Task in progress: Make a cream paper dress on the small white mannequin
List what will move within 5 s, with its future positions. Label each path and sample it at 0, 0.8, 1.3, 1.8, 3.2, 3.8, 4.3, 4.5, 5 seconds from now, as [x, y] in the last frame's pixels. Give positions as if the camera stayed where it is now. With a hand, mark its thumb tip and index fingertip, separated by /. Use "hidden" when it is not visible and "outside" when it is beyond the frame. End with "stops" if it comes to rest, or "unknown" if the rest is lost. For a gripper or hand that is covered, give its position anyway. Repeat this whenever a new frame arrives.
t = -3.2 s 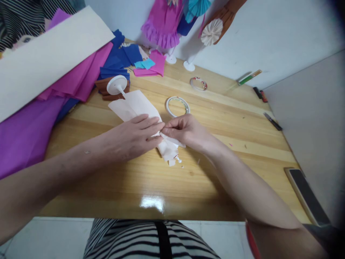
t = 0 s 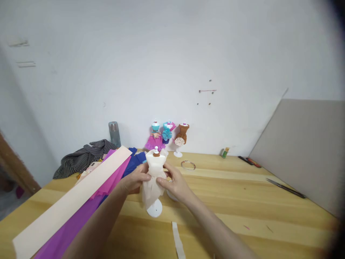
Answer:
left hand: [152, 179]/[163, 164] [158, 178]/[158, 168] [159, 179]/[158, 174] [161, 178]/[157, 179] [160, 176]/[160, 170] [144, 162]/[145, 161] [143, 162]/[149, 163] [143, 163]/[146, 170] [146, 164]/[150, 160]
right hand: [156, 178]/[154, 164] [158, 176]/[156, 170] [161, 175]/[158, 172] [162, 174]/[158, 173] [161, 175]/[162, 174] [159, 179]/[158, 179] [159, 180]/[159, 180] [160, 179]/[158, 178] [162, 179]/[158, 176]

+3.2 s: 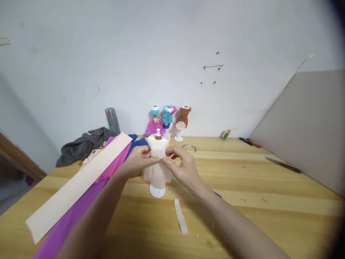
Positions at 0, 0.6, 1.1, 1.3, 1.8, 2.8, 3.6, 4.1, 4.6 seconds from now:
left hand: [162, 159]/[161, 153] [144, 146]/[146, 145] [144, 146]/[150, 147] [144, 148]/[147, 154] [147, 148]/[151, 144] [146, 151]/[151, 153] [145, 150]/[151, 145] [150, 149]/[153, 141] [140, 142]/[150, 139]
right hand: [163, 158]/[164, 157] [160, 162]/[159, 162] [161, 162]/[160, 163] [162, 162]/[160, 162] [164, 162]/[159, 159] stops

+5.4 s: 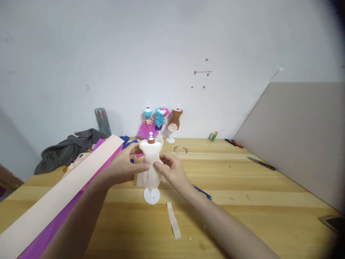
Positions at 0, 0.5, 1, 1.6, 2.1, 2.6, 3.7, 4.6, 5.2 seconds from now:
small white mannequin with cream paper dress: [151, 168] [147, 175] [156, 170] [155, 170] [150, 170] [145, 165] [159, 191] [163, 222] [160, 212]
left hand: [150, 162]/[145, 142] [141, 174]/[148, 165] [152, 161]/[154, 157] [158, 164]/[157, 163] [152, 160]/[156, 156] [146, 160]/[144, 160] [130, 187]/[129, 184] [120, 234]/[126, 230] [120, 223]/[126, 226]
right hand: [154, 163]/[153, 160] [168, 157]/[161, 153] [166, 156]/[166, 157] [164, 156]/[164, 158] [169, 154]/[166, 149] [150, 178]/[146, 168] [181, 225]/[178, 218] unknown

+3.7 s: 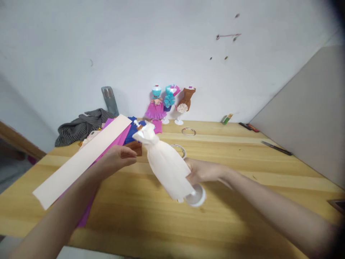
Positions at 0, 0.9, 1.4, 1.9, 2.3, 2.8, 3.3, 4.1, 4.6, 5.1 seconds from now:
small white mannequin with cream paper dress: [166, 164] [177, 193] [177, 186] [174, 181] [176, 181] [177, 182] stops
left hand: [138, 159]/[137, 158] [131, 196]/[135, 193] [131, 188]/[136, 190] [137, 192]/[141, 197] [140, 192]/[145, 196] [142, 193]/[143, 200] [143, 191]/[143, 197] [138, 183]/[143, 189] [137, 185]/[142, 191] [138, 183]/[141, 188]

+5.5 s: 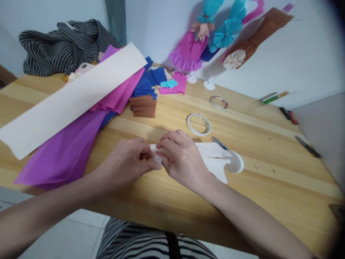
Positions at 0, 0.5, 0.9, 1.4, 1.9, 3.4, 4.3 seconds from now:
blue thread snips: [219, 143] [219, 143] [219, 143] [219, 143] [219, 143] [231, 145] [221, 128]
left hand: [157, 160]/[151, 164] [152, 155]/[149, 163] [154, 153]/[150, 161] [151, 145]/[148, 154] [146, 139]/[142, 149] [128, 126]/[131, 131] [215, 80]/[203, 106]
right hand: [160, 151]/[157, 151] [174, 151]/[172, 151] [175, 148]/[172, 152] [175, 150]/[168, 151] [177, 151]/[168, 154] [227, 154]/[226, 144] [211, 131]/[205, 130]

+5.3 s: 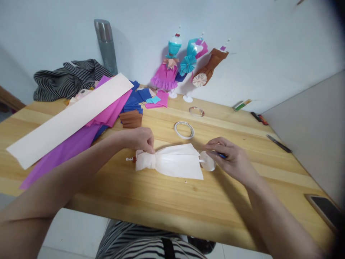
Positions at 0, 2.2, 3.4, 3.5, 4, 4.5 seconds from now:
small white mannequin with cream paper dress: [170, 161] [171, 114] [177, 115] [176, 116] stops
blue thread snips: [220, 154] hidden [197, 121] [197, 122] [196, 127] [194, 128]
left hand: [152, 152]/[149, 153] [178, 131]/[177, 121] [178, 134]/[174, 124] [175, 133]/[171, 125] [166, 122]/[163, 125] [159, 126]/[158, 128]

